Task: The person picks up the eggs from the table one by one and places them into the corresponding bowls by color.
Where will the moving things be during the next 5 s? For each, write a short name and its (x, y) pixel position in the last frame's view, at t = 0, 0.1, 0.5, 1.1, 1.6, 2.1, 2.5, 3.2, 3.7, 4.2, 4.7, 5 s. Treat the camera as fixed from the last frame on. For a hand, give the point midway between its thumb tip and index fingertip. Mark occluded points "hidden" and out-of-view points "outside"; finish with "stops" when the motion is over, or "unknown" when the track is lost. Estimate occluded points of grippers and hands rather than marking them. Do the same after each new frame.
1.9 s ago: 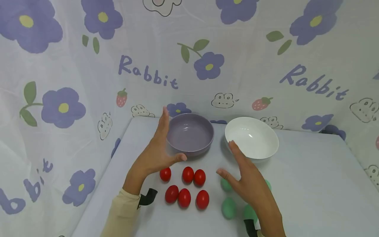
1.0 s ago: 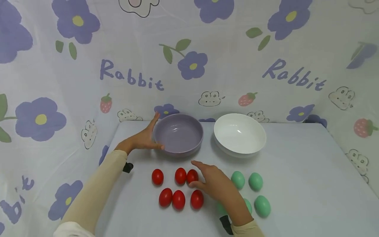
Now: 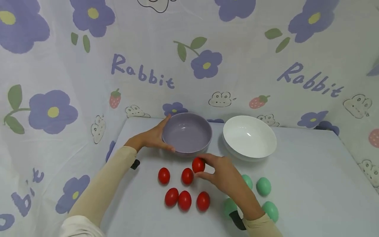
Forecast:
red egg: (198, 165) (196, 154) (185, 126) (179, 131) (180, 132) (175, 138) stops
red egg: (203, 201) (203, 201) (203, 201) (203, 201) (203, 201) (203, 201) (203, 201) (203, 201) (201, 201) (204, 180) (206, 129) (200, 124)
right hand: (199, 162) (196, 152) (187, 127) (180, 130) (182, 131) (185, 124) (193, 130) (200, 183) (202, 195) (204, 174) (205, 130) (200, 125)

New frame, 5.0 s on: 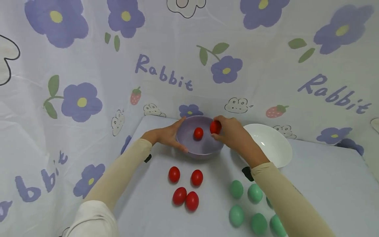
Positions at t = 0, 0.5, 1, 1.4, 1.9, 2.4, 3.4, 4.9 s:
red egg: (216, 127) (210, 134) (208, 135) (206, 135) stops
right hand: (215, 128) (211, 134) (208, 136) (206, 134) (206, 134) (208, 124) (228, 142) (195, 196)

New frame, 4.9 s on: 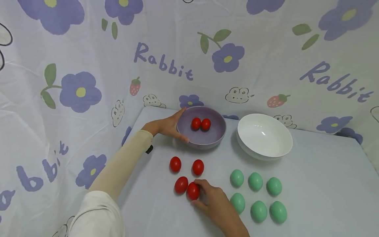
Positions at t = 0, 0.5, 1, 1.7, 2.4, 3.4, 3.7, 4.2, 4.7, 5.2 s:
red egg: (193, 192) (206, 175) (233, 127) (229, 83) (213, 126) (210, 127) stops
right hand: (196, 186) (207, 171) (233, 129) (229, 89) (216, 127) (214, 127) (214, 127) (212, 126) (203, 111) (201, 124)

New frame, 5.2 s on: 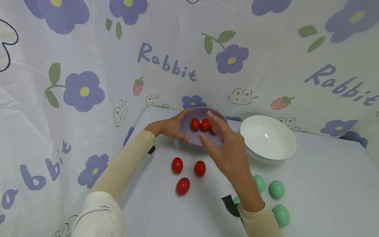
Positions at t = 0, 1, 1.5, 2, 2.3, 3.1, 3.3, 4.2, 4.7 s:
red egg: (183, 186) (182, 186) (183, 186) (210, 146) (219, 115) (196, 121) (192, 126) (187, 130) (189, 130)
right hand: (204, 125) (184, 181) (186, 181) (210, 146) (218, 119) (197, 123) (193, 128) (193, 134) (194, 125)

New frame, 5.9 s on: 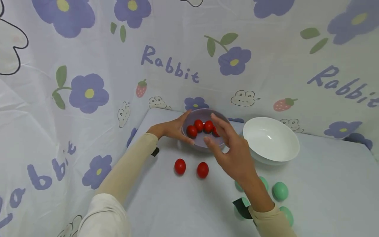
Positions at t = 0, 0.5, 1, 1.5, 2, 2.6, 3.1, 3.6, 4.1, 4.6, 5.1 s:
red egg: (203, 170) (203, 170) (203, 170) (203, 170) (205, 156) (210, 125) (202, 129) (200, 134) (200, 134) (200, 134) (204, 136)
right hand: (210, 128) (204, 154) (204, 165) (205, 167) (207, 154) (211, 124) (205, 130) (204, 134) (203, 134) (204, 134) (205, 132)

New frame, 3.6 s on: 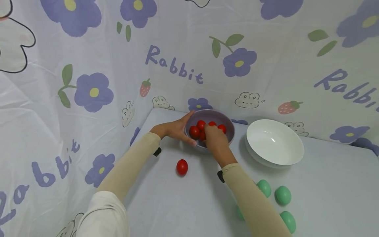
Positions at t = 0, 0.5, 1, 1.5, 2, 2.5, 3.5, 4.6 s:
red egg: (182, 167) (182, 167) (182, 167) (182, 167) (182, 167) (182, 167) (182, 167) (209, 132)
right hand: (206, 135) (206, 135) (207, 135) (208, 133) (214, 122) (204, 128) (184, 163) (210, 132)

